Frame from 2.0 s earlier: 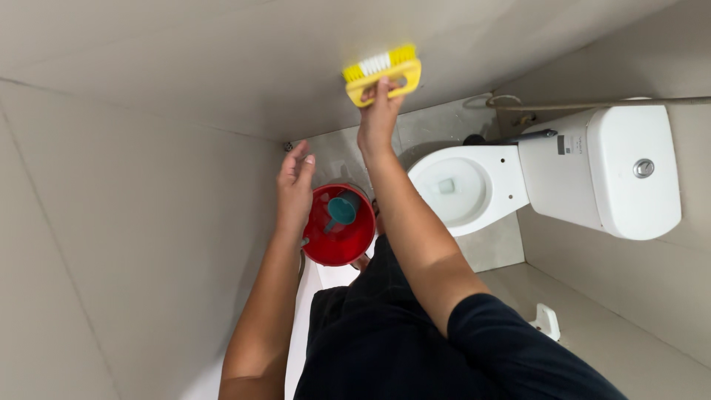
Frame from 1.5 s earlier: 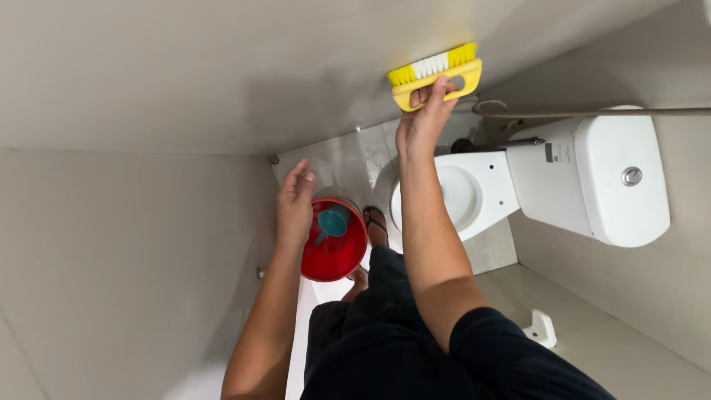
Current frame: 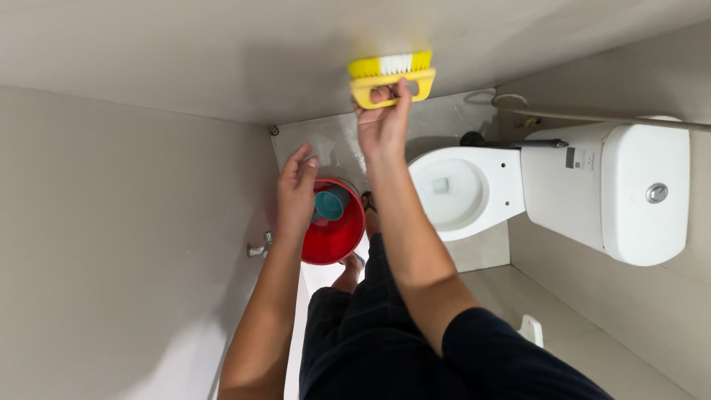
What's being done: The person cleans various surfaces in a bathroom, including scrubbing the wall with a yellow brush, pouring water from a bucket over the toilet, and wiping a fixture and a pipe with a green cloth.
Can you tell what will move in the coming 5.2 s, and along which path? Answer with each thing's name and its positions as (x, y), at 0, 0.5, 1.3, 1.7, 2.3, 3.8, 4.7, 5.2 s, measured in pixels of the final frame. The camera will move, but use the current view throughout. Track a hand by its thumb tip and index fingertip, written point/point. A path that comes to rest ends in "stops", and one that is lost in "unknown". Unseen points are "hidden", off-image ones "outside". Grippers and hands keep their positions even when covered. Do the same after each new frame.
yellow scrub brush: (391, 78) (365, 96) (354, 99) (402, 77) (434, 84) (317, 102) (296, 105) (213, 87)
left hand: (312, 162)/(309, 146) (298, 168)/(294, 152) (303, 167)/(300, 151) (307, 160)/(304, 145) (304, 169)/(300, 155) (265, 181)/(262, 165) (255, 186)/(250, 169) (249, 191)/(246, 175)
right hand: (403, 83)/(389, 91) (372, 91)/(366, 99) (360, 96)/(357, 104) (414, 83)/(403, 89) (450, 78)/(434, 75) (311, 130)/(314, 118) (290, 134)/(289, 121) (215, 134)/(213, 112)

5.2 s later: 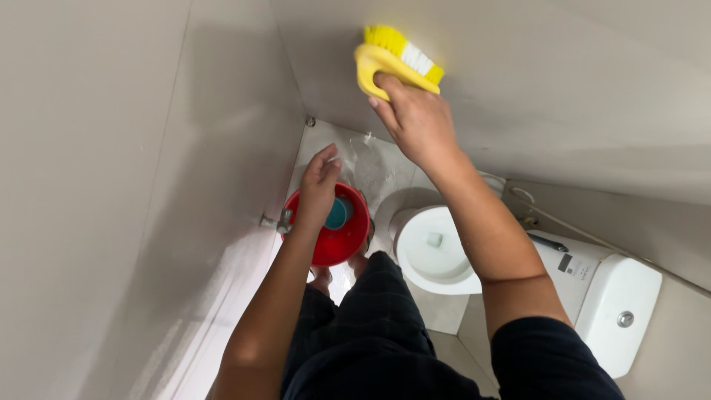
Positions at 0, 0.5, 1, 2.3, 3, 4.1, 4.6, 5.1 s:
yellow scrub brush: (398, 64) (381, 109) (346, 76) (329, 45) (394, 97) (549, 115) (596, 155) (570, 158)
left hand: (336, 163)/(335, 148) (324, 164)/(321, 148) (322, 147)/(318, 132) (298, 152)/(297, 136) (335, 178)/(334, 161) (402, 167)/(404, 150) (417, 164)/(418, 149) (419, 162)/(420, 146)
right hand: (372, 102)/(378, 83) (361, 128)/(363, 117) (327, 104)/(330, 91) (304, 76)/(311, 58) (375, 123)/(383, 112) (522, 139)/(538, 134) (607, 187)/(585, 168) (579, 186)/(560, 168)

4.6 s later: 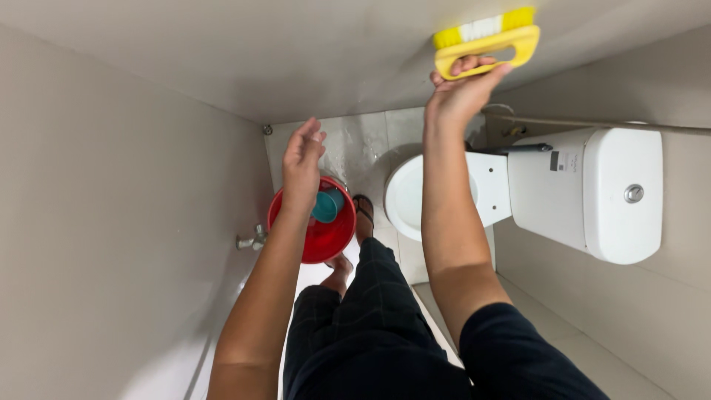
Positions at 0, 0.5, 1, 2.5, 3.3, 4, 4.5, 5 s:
yellow scrub brush: (487, 42) (481, 56) (402, 66) (373, 67) (376, 75) (348, 83) (338, 98) (342, 94)
left hand: (315, 137)/(314, 121) (321, 133)/(320, 117) (306, 136)/(305, 122) (278, 146)/(277, 129) (267, 160)/(266, 141) (269, 154)/(268, 138) (274, 142)/(273, 127) (284, 137)/(282, 123)
right hand: (514, 71)/(483, 62) (503, 81)/(477, 72) (427, 89)/(405, 83) (386, 68)/(372, 66) (368, 76)/(374, 83) (363, 81)/(350, 88) (350, 94)/(338, 101) (356, 94)/(340, 93)

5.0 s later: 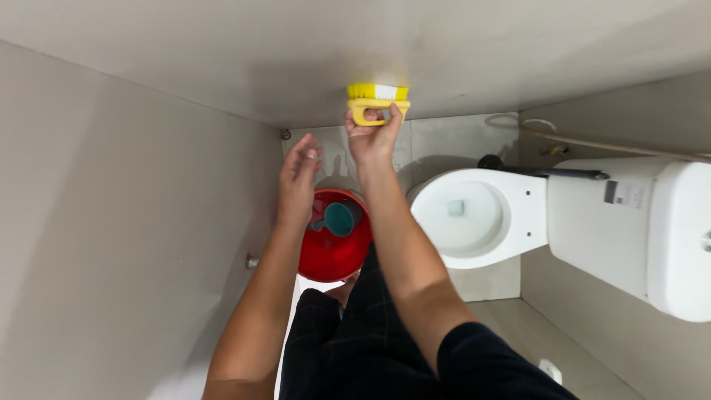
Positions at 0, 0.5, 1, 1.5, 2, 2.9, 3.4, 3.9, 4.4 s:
yellow scrub brush: (379, 103) (507, 91) (405, 132) (554, 244) outside outside stops
left hand: (311, 153)/(310, 135) (330, 158)/(331, 141) (355, 167)/(355, 150) (376, 261)/(376, 242) (400, 318)/(397, 298) (366, 323)/(362, 308) (329, 255)/(324, 247) (329, 259)/(314, 237) (341, 251)/(339, 244)
right hand: (395, 104)/(376, 102) (525, 98)/(503, 96) (404, 132)/(404, 131) (548, 252)/(558, 246) outside (467, 271)/(467, 258) (346, 229)/(344, 229) (362, 217)/(366, 216) (332, 236)/(334, 235)

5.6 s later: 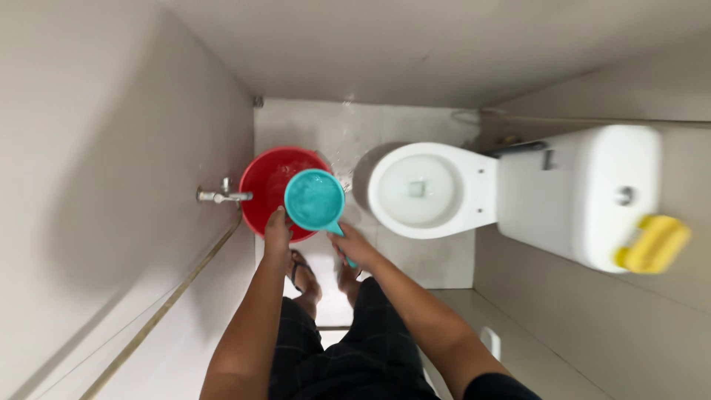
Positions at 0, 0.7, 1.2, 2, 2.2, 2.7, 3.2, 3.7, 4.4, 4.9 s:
teal plastic water dipper: (315, 202) (424, 246) outside (487, 267) (472, 225) (674, 51) (465, 223) (374, 217) (575, 86) (434, 236)
left hand: (280, 209)/(288, 209) (339, 208)/(343, 202) (317, 172)/(316, 160) (330, 180)/(330, 172) (342, 183)/(340, 172) (344, 186)/(340, 172) (332, 190)/(327, 178) (313, 211)/(311, 200) (296, 199)/(297, 195) (316, 224)/(316, 213)
right hand: (330, 236)/(329, 237) (416, 278)/(414, 269) (443, 21)/(436, 20) (470, 283)/(470, 280) (460, 253)/(456, 251) (612, 136)/(608, 119) (451, 253)/(451, 247) (373, 253)/(373, 238) (516, 171)/(522, 139) (416, 269)/(420, 256)

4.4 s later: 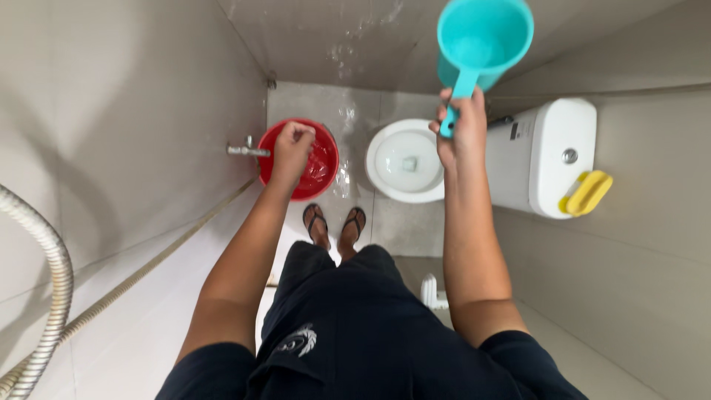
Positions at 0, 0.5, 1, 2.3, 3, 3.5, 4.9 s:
teal plastic water dipper: (482, 42) (411, 172) (481, 52) (378, 128) (313, 171) (316, 158) (316, 158)
left hand: (311, 133)/(312, 130) (324, 157)/(324, 150) (327, 149)/(327, 144) (303, 166)/(303, 156) (286, 205)/(283, 199) (297, 181)/(297, 172) (431, 165)/(429, 152)
right hand: (455, 100)/(460, 81) (398, 199)/(402, 191) (455, 109)/(459, 94) (381, 160)/(377, 157) (317, 185)/(321, 179) (318, 172)/(322, 165) (526, 162)/(524, 152)

